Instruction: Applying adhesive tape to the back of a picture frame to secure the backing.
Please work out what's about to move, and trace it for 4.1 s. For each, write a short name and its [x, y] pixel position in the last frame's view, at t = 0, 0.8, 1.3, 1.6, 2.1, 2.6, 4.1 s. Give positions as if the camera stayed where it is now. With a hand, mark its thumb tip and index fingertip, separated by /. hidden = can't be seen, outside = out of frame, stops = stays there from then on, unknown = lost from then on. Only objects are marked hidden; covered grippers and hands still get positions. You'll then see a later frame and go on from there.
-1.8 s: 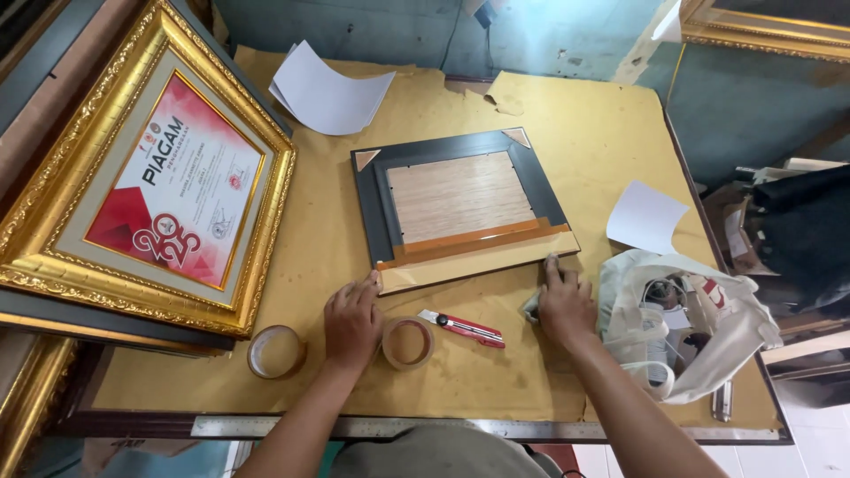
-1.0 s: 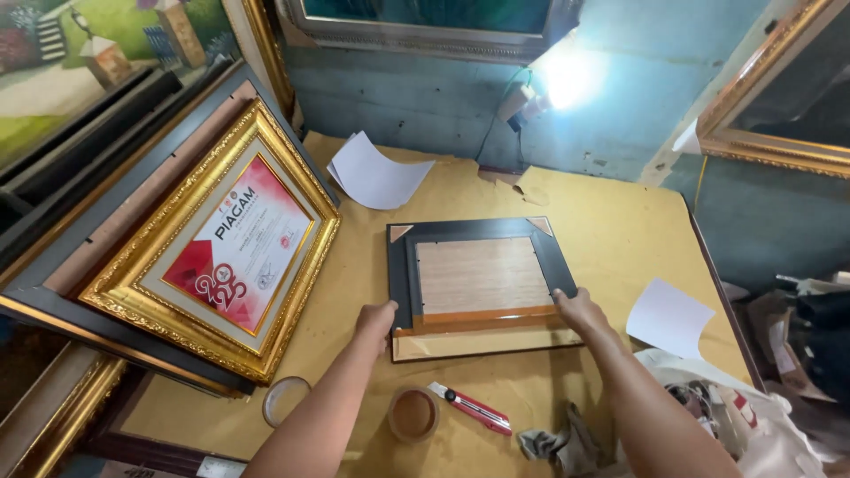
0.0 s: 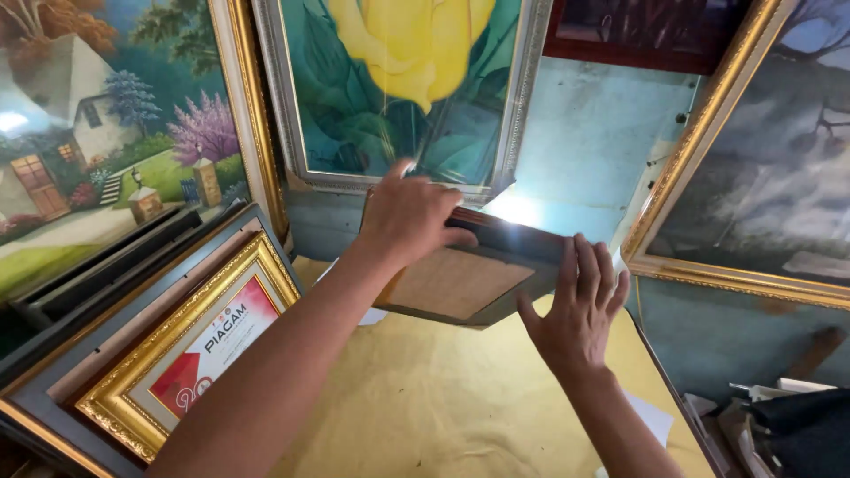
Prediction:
black picture frame with wooden backing: [462, 272] [444, 324] [447, 406] [448, 408] [444, 404] stops
glossy orange-brown tape roll: outside outside outside outside outside outside [411, 441]
left hand: [470, 242]/[451, 207] [354, 306]/[293, 283] [370, 415]/[349, 421] [382, 419]/[353, 417] [357, 464]/[335, 430] outside [417, 469]/[420, 435]
right hand: [527, 295]/[569, 239] [550, 345]/[546, 372] [531, 419]/[544, 446] [531, 428]/[542, 446] [507, 441]/[520, 428] [410, 462]/[411, 440] [467, 420]/[462, 433]

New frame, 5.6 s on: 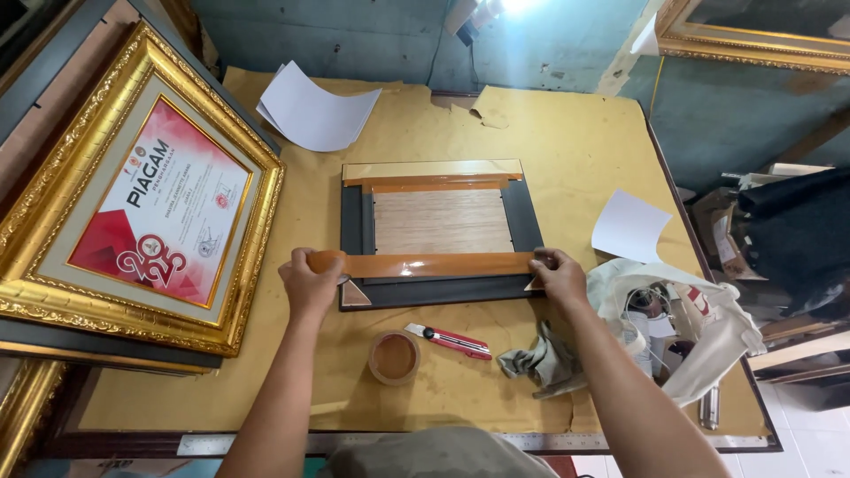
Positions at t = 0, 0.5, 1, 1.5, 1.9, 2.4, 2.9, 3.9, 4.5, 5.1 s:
glossy orange-brown tape roll: [323, 266] [323, 267] [324, 265] [321, 266] [321, 265] [320, 265] [315, 252] [330, 265] [340, 266] [346, 263]
grey cloth rag: [539, 360] [539, 360] [539, 360] [539, 360] [539, 360] [539, 360] [539, 360] [539, 360] [539, 360] [520, 361]
left hand: [342, 265]/[317, 258] [347, 269]/[312, 256] [350, 268]/[312, 255] [346, 267]/[310, 257] [347, 266]/[312, 258] [347, 266]/[309, 256] [338, 244]/[305, 236] [355, 272]/[317, 244] [358, 276]/[324, 255] [364, 277]/[337, 251]
right hand: [531, 262]/[538, 252] [527, 262]/[549, 245] [524, 264]/[544, 247] [509, 290]/[515, 271] [506, 278]/[521, 258] [530, 271]/[531, 262] [529, 274]/[527, 255] [529, 273]/[527, 254] [528, 271]/[531, 254] [516, 386]/[515, 371]

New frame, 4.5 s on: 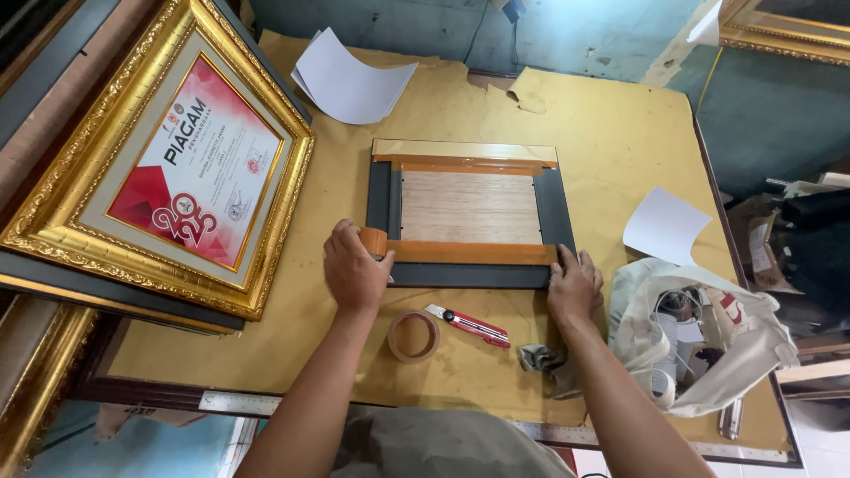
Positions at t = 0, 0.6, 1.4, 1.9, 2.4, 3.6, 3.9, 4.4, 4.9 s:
glossy orange-brown tape roll: [371, 243] [377, 240] [380, 240] [378, 238] [379, 237] [369, 244] [355, 246] stops
grey cloth rag: [545, 364] [552, 360] [528, 267] [510, 259] [512, 262] [482, 265] [479, 262] [525, 259] [455, 249]
left hand: [387, 254]/[356, 230] [393, 256]/[369, 227] [393, 257]/[371, 228] [394, 253]/[369, 226] [395, 251]/[369, 223] [397, 248]/[348, 236] [376, 247]/[333, 241] stops
right hand: [557, 264]/[562, 246] [538, 378]/[538, 363] [519, 280]/[513, 258] [502, 270]/[493, 252] [503, 277]/[494, 255] [470, 282]/[456, 267] [468, 278]/[457, 261] [508, 275]/[500, 258] [446, 273]/[434, 252]

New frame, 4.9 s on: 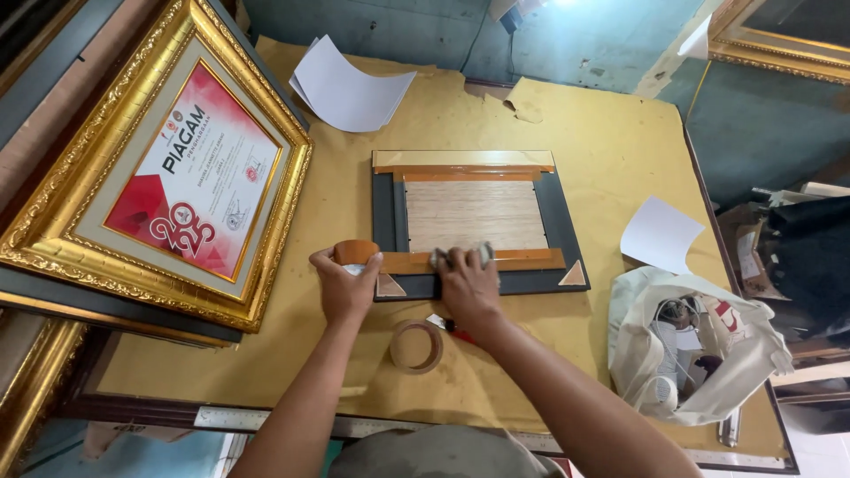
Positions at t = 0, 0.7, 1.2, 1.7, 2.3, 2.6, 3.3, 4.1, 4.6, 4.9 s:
glossy orange-brown tape roll: [355, 255] [380, 224] [362, 251] [368, 252] [363, 253] stops
grey cloth rag: [462, 258] [515, 255] [513, 256] [510, 258] [422, 263] [417, 257] [558, 258] [423, 262] [560, 266] [592, 272]
left hand: [378, 255]/[331, 252] [410, 229]/[367, 205] [388, 262]/[348, 237] [389, 266]/[353, 236] [387, 266]/[348, 238] [384, 267]/[346, 239] stops
right hand: [452, 282]/[438, 260] [502, 276]/[497, 251] [503, 276]/[494, 250] [501, 283]/[490, 258] [413, 292]/[394, 272] [405, 279]/[393, 258] [547, 271]/[538, 251] [412, 294]/[398, 265] [551, 281]/[540, 262] [581, 285]/[568, 266]

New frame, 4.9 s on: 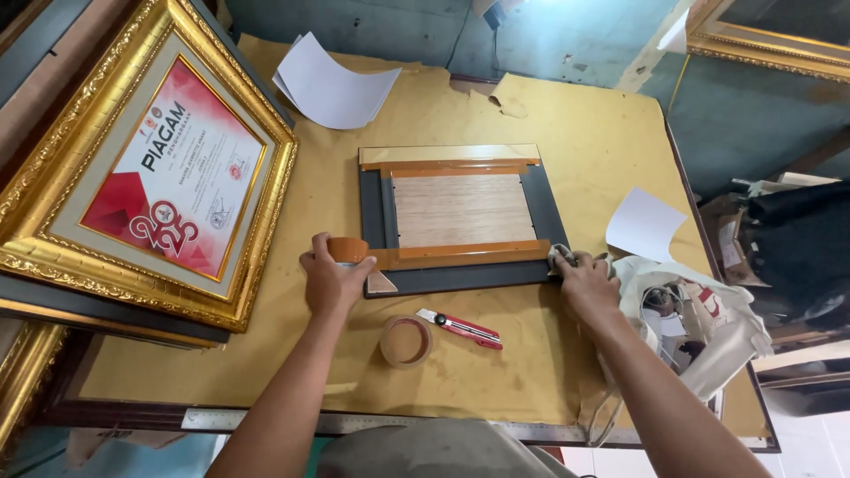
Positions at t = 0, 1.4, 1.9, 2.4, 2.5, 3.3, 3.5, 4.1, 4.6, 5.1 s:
glossy orange-brown tape roll: [347, 251] [358, 239] [355, 243] [376, 261] [383, 259] [425, 265] [415, 270] [347, 266] [344, 265] [364, 260]
red utility knife: [464, 329] [407, 270] [412, 295] [479, 352] stops
grey cloth rag: [578, 263] [582, 277] [582, 277] [584, 277] [582, 276] [561, 335] stops
left hand: [373, 264]/[329, 239] [388, 244]/[340, 224] [385, 245]/[336, 229] [411, 261]/[363, 250] [414, 260]/[367, 250] [458, 273]/[411, 248] [449, 284]/[404, 259] [348, 286]/[343, 258] [351, 284]/[340, 253] [385, 280]/[370, 245]
right hand: [568, 276]/[556, 258] [409, 281]/[403, 258] [425, 310]/[418, 292] [513, 289]/[529, 256] [518, 285]/[539, 256] [483, 249]/[478, 256] [466, 253]/[467, 269] [547, 215]/[549, 222] [559, 234]/[563, 241] [575, 262]/[576, 256]

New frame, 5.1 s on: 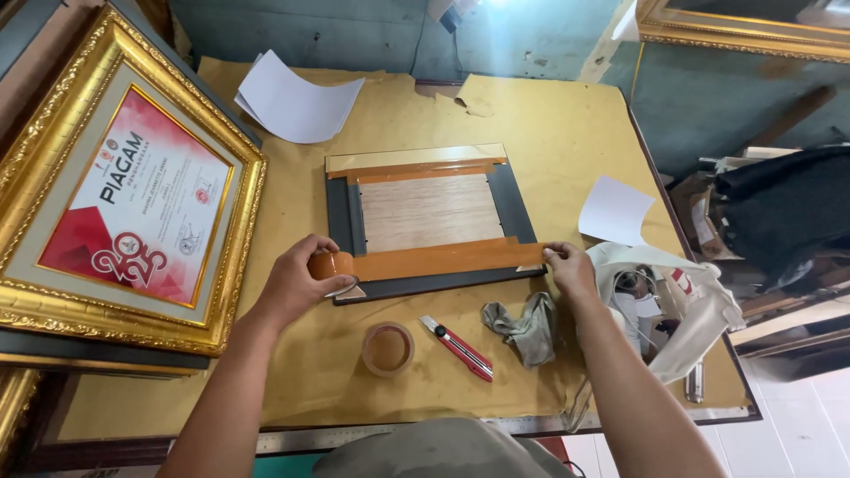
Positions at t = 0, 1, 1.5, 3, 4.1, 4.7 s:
glossy orange-brown tape roll: [331, 268] [342, 272] [343, 274] [312, 278] [313, 283] [331, 283]
left hand: [352, 286]/[336, 253] [363, 289]/[346, 261] [362, 290]/[347, 261] [333, 297]/[319, 266] [318, 300]/[312, 277] [317, 291]/[317, 280]
right hand: [547, 251]/[548, 246] [540, 254]/[565, 238] [537, 253]/[548, 250] [541, 242]/[551, 241] [541, 243]/[549, 243] [541, 248]/[557, 235]

